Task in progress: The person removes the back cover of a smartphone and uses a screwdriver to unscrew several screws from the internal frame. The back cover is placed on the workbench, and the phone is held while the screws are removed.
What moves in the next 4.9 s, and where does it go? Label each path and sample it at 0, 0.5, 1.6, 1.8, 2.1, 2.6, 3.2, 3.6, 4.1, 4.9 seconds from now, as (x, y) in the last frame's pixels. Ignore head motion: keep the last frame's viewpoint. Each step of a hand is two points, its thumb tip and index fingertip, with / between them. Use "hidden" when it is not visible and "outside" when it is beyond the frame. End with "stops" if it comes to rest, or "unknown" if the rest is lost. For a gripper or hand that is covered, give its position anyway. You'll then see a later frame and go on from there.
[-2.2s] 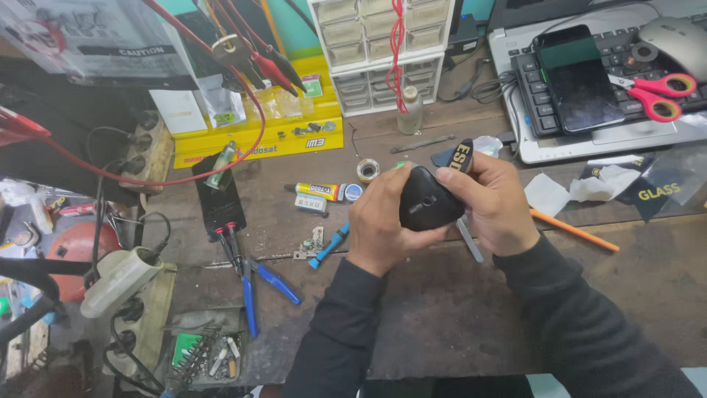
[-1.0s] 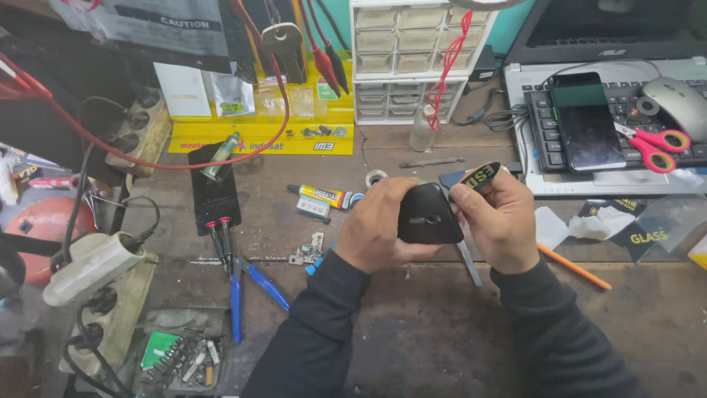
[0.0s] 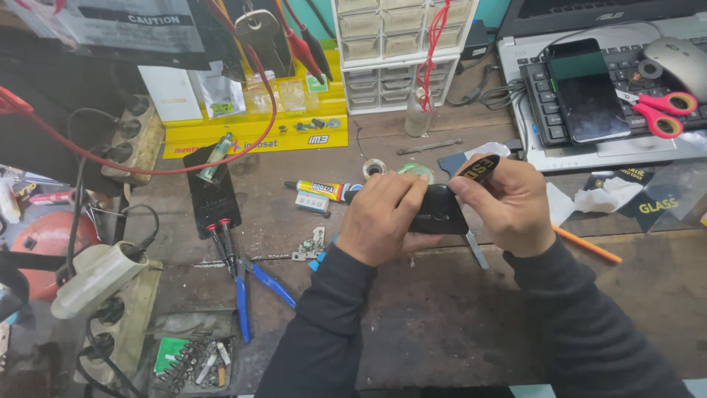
black smartphone: (429, 210) (422, 203) (359, 179) (364, 181) (378, 177) (410, 190) (410, 193) (405, 195) (415, 199) (422, 201)
dark phone back cover: (431, 213) (424, 207) (359, 182) (364, 182) (381, 175) (416, 187) (416, 190) (411, 193) (422, 196) hidden
black ESD pry tool: (477, 169) (465, 163) (446, 194) (440, 194) (440, 190) (450, 181) (455, 195) (455, 203) (459, 196) (470, 186)
left hand: (448, 233)/(430, 177) (438, 223)/(423, 170) (369, 169)/(326, 142) (380, 172)/(325, 142) (386, 174)/(338, 140) (415, 190)/(376, 143) (443, 225)/(355, 129) (441, 233)/(366, 132) (447, 235)/(379, 138) (456, 243)/(401, 139)
right hand: (452, 176)/(452, 195) (436, 191)/(432, 185) (428, 194)/(425, 198) (424, 198)/(421, 204) (427, 195)/(429, 208) (437, 189)/(438, 199) (441, 192)/(440, 206) (433, 197)/(434, 216) (439, 190)/(436, 205) (451, 181)/(448, 199)

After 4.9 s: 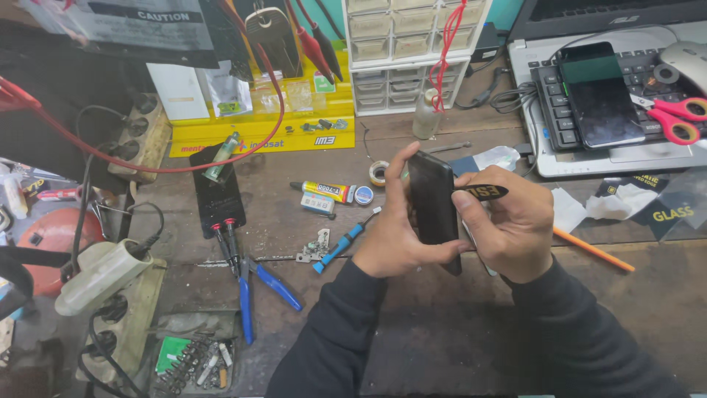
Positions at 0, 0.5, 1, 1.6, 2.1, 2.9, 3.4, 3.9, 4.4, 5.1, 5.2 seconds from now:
black smartphone: (433, 206) (431, 204) (424, 189) (425, 190) (426, 192) (420, 184) (436, 151) (389, 192) (386, 191) (377, 189) (376, 189)
dark phone back cover: hidden hidden hidden hidden hidden hidden (436, 153) (389, 195) (386, 194) (377, 191) (376, 191)
black ESD pry tool: (483, 192) (491, 179) (490, 179) (483, 176) (475, 180) (445, 193) (486, 183) (465, 218) (465, 217) (456, 218) (454, 218)
left hand: (466, 249)/(414, 142) (458, 238)/(415, 139) (445, 223)/(402, 141) (440, 222)/(403, 138) (427, 220)/(410, 145) (416, 207)/(411, 139) (395, 165)/(351, 148) (350, 156)/(357, 153) (347, 156)/(360, 164) (342, 155)/(350, 161) (346, 155)/(345, 153)
right hand: (463, 187)/(460, 204) (470, 179)/(463, 186) (469, 178)/(459, 186) (469, 178)/(464, 187) (473, 181)/(471, 205) (438, 199)/(436, 209) (483, 177)/(475, 178) (462, 208)/(454, 213) (439, 209)/(446, 205) (432, 208)/(437, 204) (431, 198)/(428, 206)

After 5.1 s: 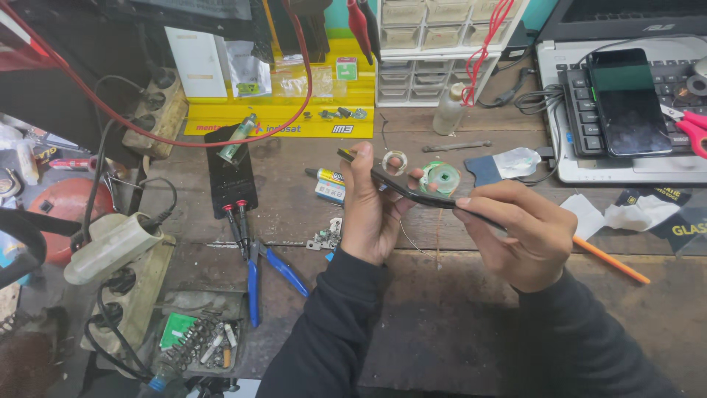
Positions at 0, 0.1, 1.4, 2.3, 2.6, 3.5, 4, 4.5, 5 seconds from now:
black smartphone: (398, 184) (396, 183) (391, 181) (386, 179) (383, 177) (410, 181) (425, 190) (425, 194) (423, 196)
dark phone back cover: (398, 186) (396, 186) (391, 184) (386, 181) (383, 179) (408, 182) (423, 191) (422, 195) (419, 198)
black ESD pry tool: (482, 218) (480, 218) (479, 223) (470, 222) (462, 212) (458, 202) (468, 200) (535, 159) (532, 146)
left hand: (365, 146)/(371, 153) (370, 146)/(366, 144) (376, 150)/(357, 139) (380, 150)/(342, 139) (387, 154)/(330, 135) (424, 170)/(380, 136) (445, 182)/(404, 136) (407, 166)/(387, 138) (406, 162)/(388, 134)
right hand: (456, 206)/(463, 202) (457, 195)/(455, 203) (458, 202)/(457, 211) (460, 202)/(455, 209) (453, 203)/(453, 206) (448, 196)/(450, 200) (455, 200)/(462, 200) (517, 166)/(527, 167) (530, 159)/(540, 120)

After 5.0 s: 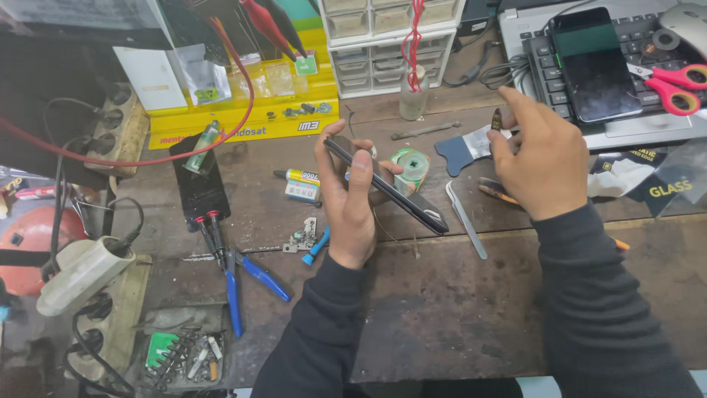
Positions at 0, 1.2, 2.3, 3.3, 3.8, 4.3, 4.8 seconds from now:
black smartphone: (387, 186) (416, 156) (450, 110) (319, 134) (312, 136) (290, 143) (298, 150)
dark phone back cover: (384, 188) (377, 191) (424, 296) (412, 299) stops
black ESD pry tool: (497, 122) (467, 144) stops
thin wooden cotton swab: (416, 242) (416, 242) (416, 242) (407, 234) (376, 217) hidden hidden
left hand: (363, 154)/(344, 126) (352, 156)/(334, 112) (434, 289)/(462, 241) (323, 143)/(315, 135) (316, 142)/(304, 130) (285, 150)/(274, 128) (284, 169)/(309, 98)
right hand: (497, 135)/(502, 93) (445, 171)/(410, 148) (467, 160)/(460, 109) (427, 228)/(406, 215) (421, 217)/(393, 194) (468, 163)/(456, 153) (336, 234)/(334, 225)

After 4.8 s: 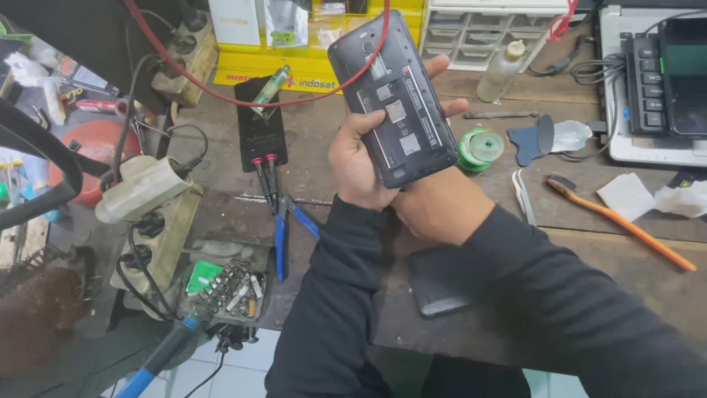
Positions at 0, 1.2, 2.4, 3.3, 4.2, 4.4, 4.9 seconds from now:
black smartphone: (393, 99) (385, 106) (401, 112) (408, 136) (441, 151) (441, 153) (420, 140)
dark phone back cover: (442, 281) (440, 246) (457, 251) (464, 234) stops
blue precision screwdriver: hidden (448, 231) (466, 234) (523, 206) (599, 135) (615, 140) (575, 179)
left hand: (381, 114)/(413, 50) (374, 119)/(405, 66) (395, 123)/(424, 72) (388, 135)/(441, 112) (423, 152)/(470, 126) (424, 155)/(479, 140) (389, 129)/(459, 124)
right hand: (394, 198)/(393, 190) (440, 279)/(439, 209) (452, 289)/(469, 219) (504, 219)/(503, 216) (571, 154)/(555, 148) (583, 162)/(573, 150) (550, 199)/(561, 171)

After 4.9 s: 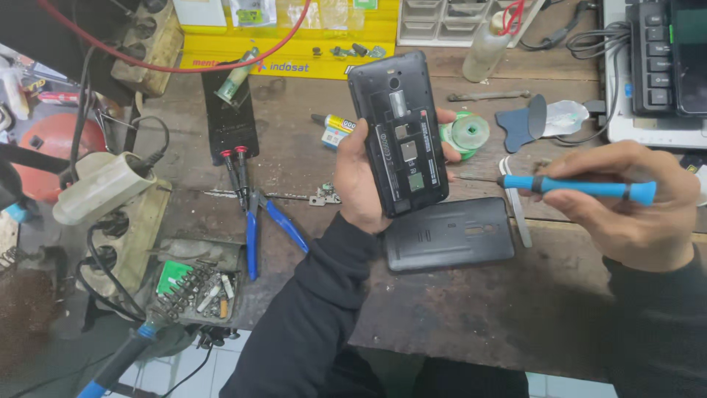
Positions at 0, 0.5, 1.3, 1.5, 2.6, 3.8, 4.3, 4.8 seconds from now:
blue precision screwdriver: (569, 187) (540, 193) (524, 205) (518, 199) (507, 193) stops
left hand: (363, 121)/(443, 114) (351, 118)/(421, 101) (367, 125)/(426, 105) (366, 129)/(420, 105) (378, 137)/(412, 104) (368, 133)/(378, 80) (366, 132)/(385, 83) (373, 133)/(398, 92)
right hand: (546, 199)/(560, 167) (522, 208)/(557, 171) (512, 221)/(528, 189) (507, 216)/(522, 192) (496, 202)/(502, 178) (494, 204)/(502, 169) (502, 195)/(498, 183) (496, 200)/(496, 175)

